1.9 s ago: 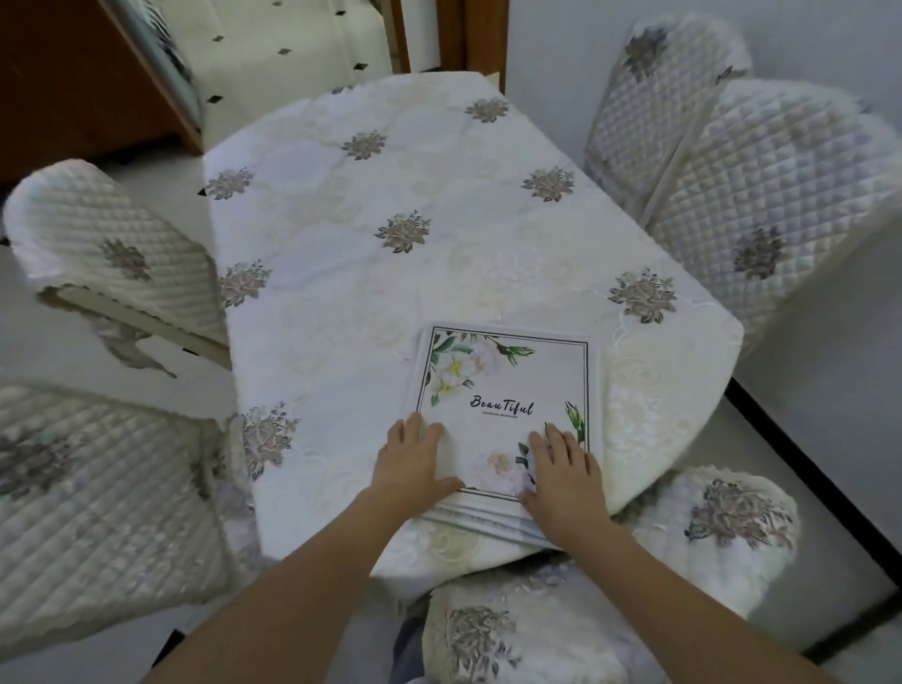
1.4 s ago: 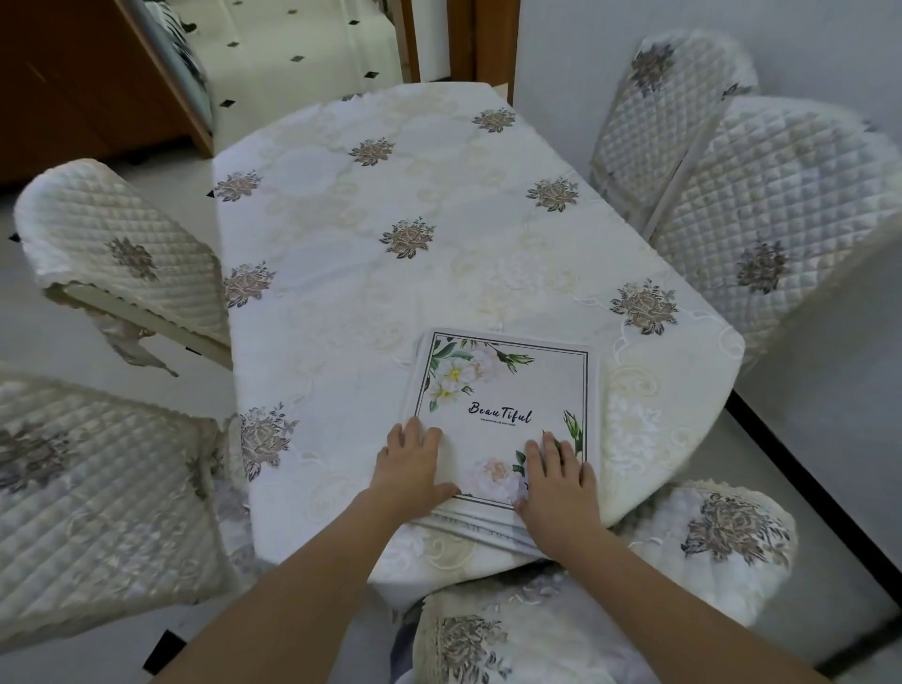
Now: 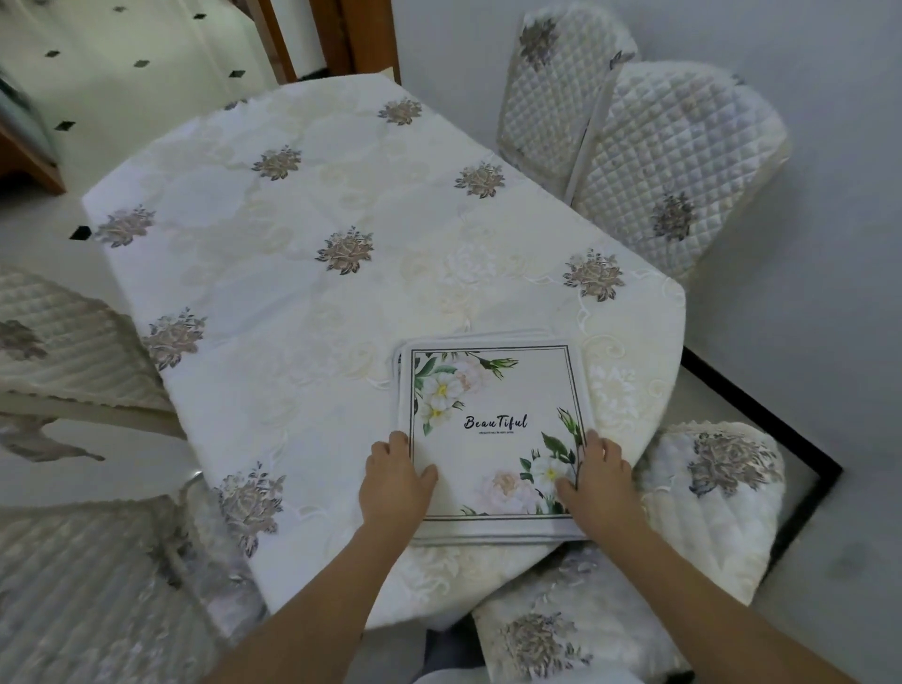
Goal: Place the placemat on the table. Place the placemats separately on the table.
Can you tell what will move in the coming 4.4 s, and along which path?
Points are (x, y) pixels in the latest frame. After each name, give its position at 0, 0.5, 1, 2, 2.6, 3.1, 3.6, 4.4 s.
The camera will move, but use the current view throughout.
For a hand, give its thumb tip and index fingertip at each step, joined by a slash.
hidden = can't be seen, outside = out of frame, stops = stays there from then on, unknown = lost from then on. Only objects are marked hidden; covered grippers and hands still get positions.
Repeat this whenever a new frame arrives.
white 'Beautiful' floral placemat: (496, 427) (494, 427) (468, 385) (381, 272) (361, 231) (359, 231) (360, 244) (477, 362)
stack of placemats with green leafy top mat: (493, 539) (492, 541) (466, 493) (389, 353) (375, 301) (375, 298) (388, 291) (388, 291)
left hand: (431, 462)/(406, 442) (425, 443)/(395, 448) (398, 404)/(381, 406) (317, 305)/(307, 290) (307, 263)/(296, 258) (309, 277)/(291, 269) (309, 299)/(305, 300) (421, 437)/(420, 441)
right hand: (558, 472)/(592, 428) (549, 471)/(594, 454) (532, 410)/(561, 398) (448, 288)/(467, 270) (420, 242)/(442, 227) (419, 253)/(441, 234) (452, 261)/(454, 245) (583, 371)/(579, 363)

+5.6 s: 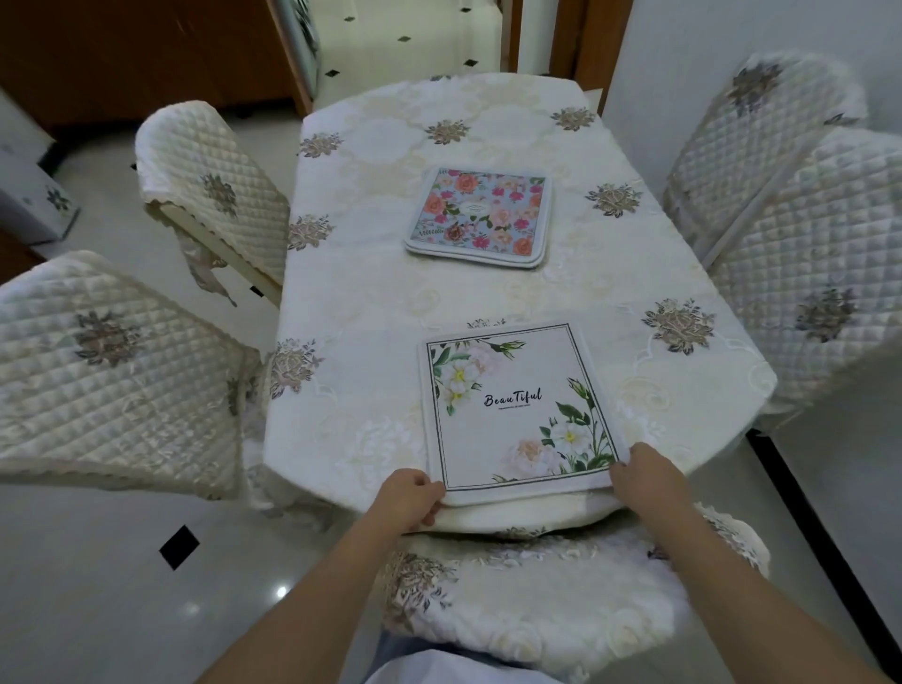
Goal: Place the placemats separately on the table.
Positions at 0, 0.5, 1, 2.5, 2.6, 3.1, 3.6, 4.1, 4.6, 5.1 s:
left hand: (438, 487)/(435, 501) (441, 498)/(429, 493) (443, 496)/(431, 488) (447, 482)/(429, 465) (448, 481)/(428, 451) (453, 426)/(449, 391) (463, 385)/(456, 343) (456, 383)/(451, 345) (457, 392)/(450, 349) (459, 465)/(449, 438)
right hand: (622, 459)/(629, 466) (631, 484)/(630, 454) (635, 481)/(630, 454) (611, 462)/(620, 433) (605, 460)/(618, 434) (551, 416)/(561, 384) (487, 366)/(496, 334) (519, 346)/(528, 323) (542, 364)/(547, 331) (576, 422)/(576, 398)

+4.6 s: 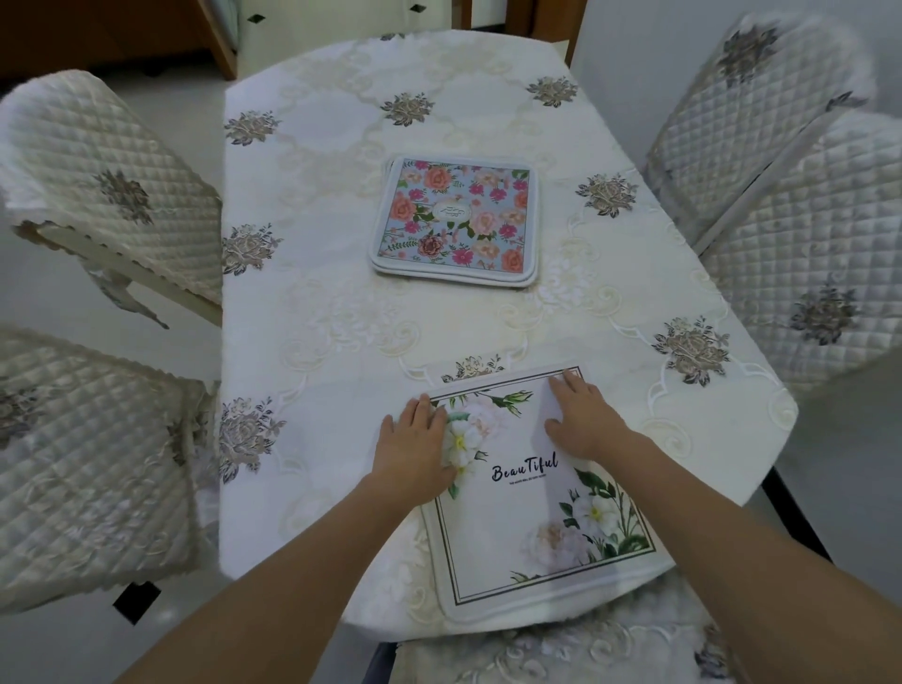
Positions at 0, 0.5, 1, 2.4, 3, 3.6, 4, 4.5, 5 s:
left hand: (455, 460)/(442, 403) (466, 553)/(452, 519) (474, 570)/(466, 537) (479, 595)/(468, 556) (471, 480)/(437, 432) (415, 452)/(401, 402) (422, 439)/(423, 399) (455, 438)/(450, 404) (450, 451)/(442, 416)
right hand: (552, 416)/(553, 372) (599, 491)/(594, 456) (628, 544)/(617, 506) (647, 582)/(621, 532) (568, 487)/(579, 430) (494, 457)/(515, 405) (473, 454)/(490, 407) (487, 420)/(489, 377) (556, 418)/(557, 377)

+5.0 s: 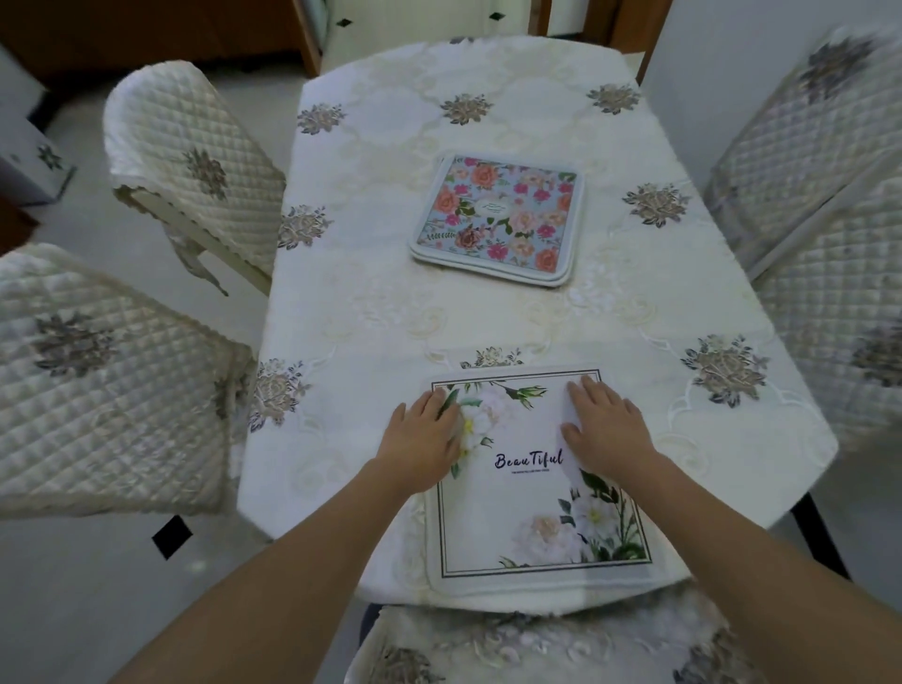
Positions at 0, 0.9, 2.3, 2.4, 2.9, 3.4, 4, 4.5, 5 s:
left hand: (456, 433)/(454, 400) (456, 415)/(449, 384) (456, 574)/(463, 494) (456, 574)/(463, 494) (455, 534)/(439, 484) (318, 446)/(306, 385) outside outside outside
right hand: (566, 417)/(573, 377) (573, 397)/(587, 367) (650, 563)/(632, 482) (647, 563)/(632, 482) (590, 531)/(600, 469) (401, 442)/(430, 376) (0, 436)/(59, 359) outside outside

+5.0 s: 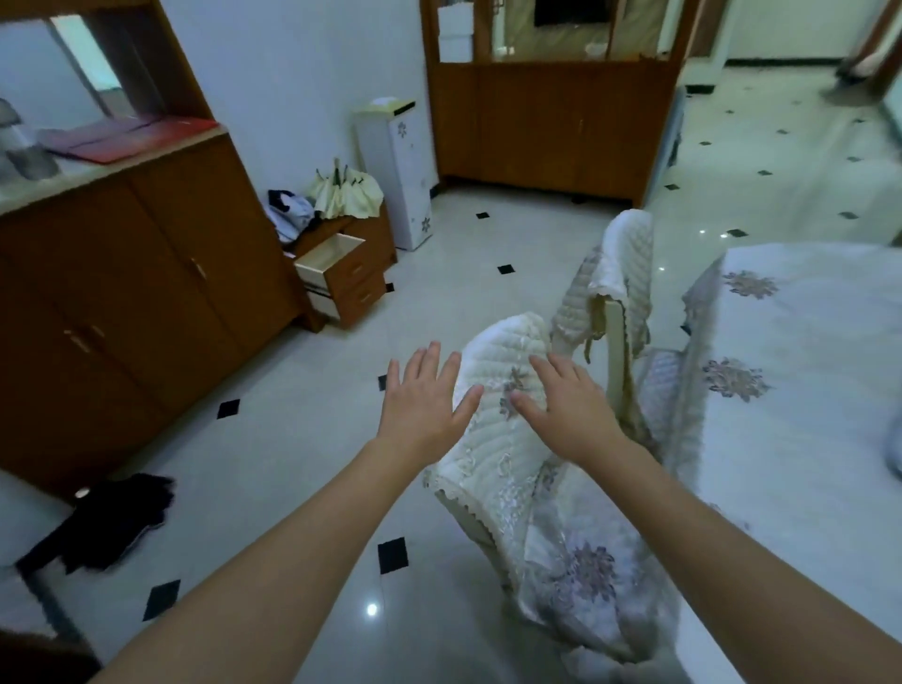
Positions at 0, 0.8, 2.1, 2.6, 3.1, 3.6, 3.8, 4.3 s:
left hand: (475, 382)/(454, 347) outside (527, 329)/(542, 301) (450, 269)/(456, 249) (444, 223)/(451, 210) (432, 188)/(440, 176) (446, 180)/(455, 168) (487, 155)/(493, 147)
right hand: (513, 388)/(534, 352) outside (557, 359)/(606, 352) (472, 283)/(501, 275) (464, 235)/(494, 225) (448, 200)/(477, 195) (462, 189)/(491, 186) (505, 167)/(528, 165)

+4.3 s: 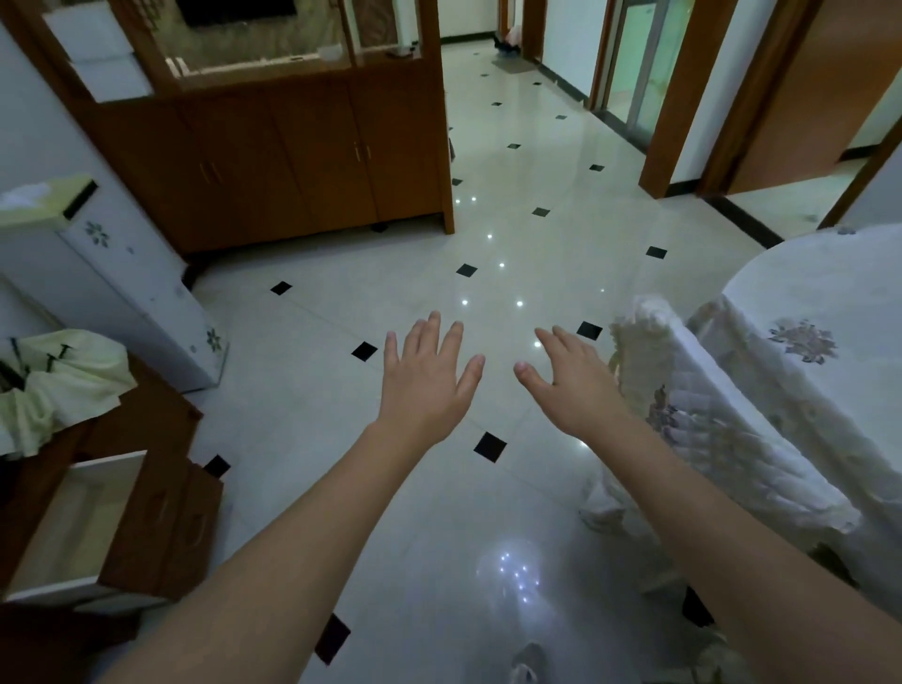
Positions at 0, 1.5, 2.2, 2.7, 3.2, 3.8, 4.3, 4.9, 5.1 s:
left hand: (475, 352)/(454, 317) outside outside outside outside outside outside outside outside
right hand: (519, 359)/(541, 326) outside outside outside outside outside outside outside outside

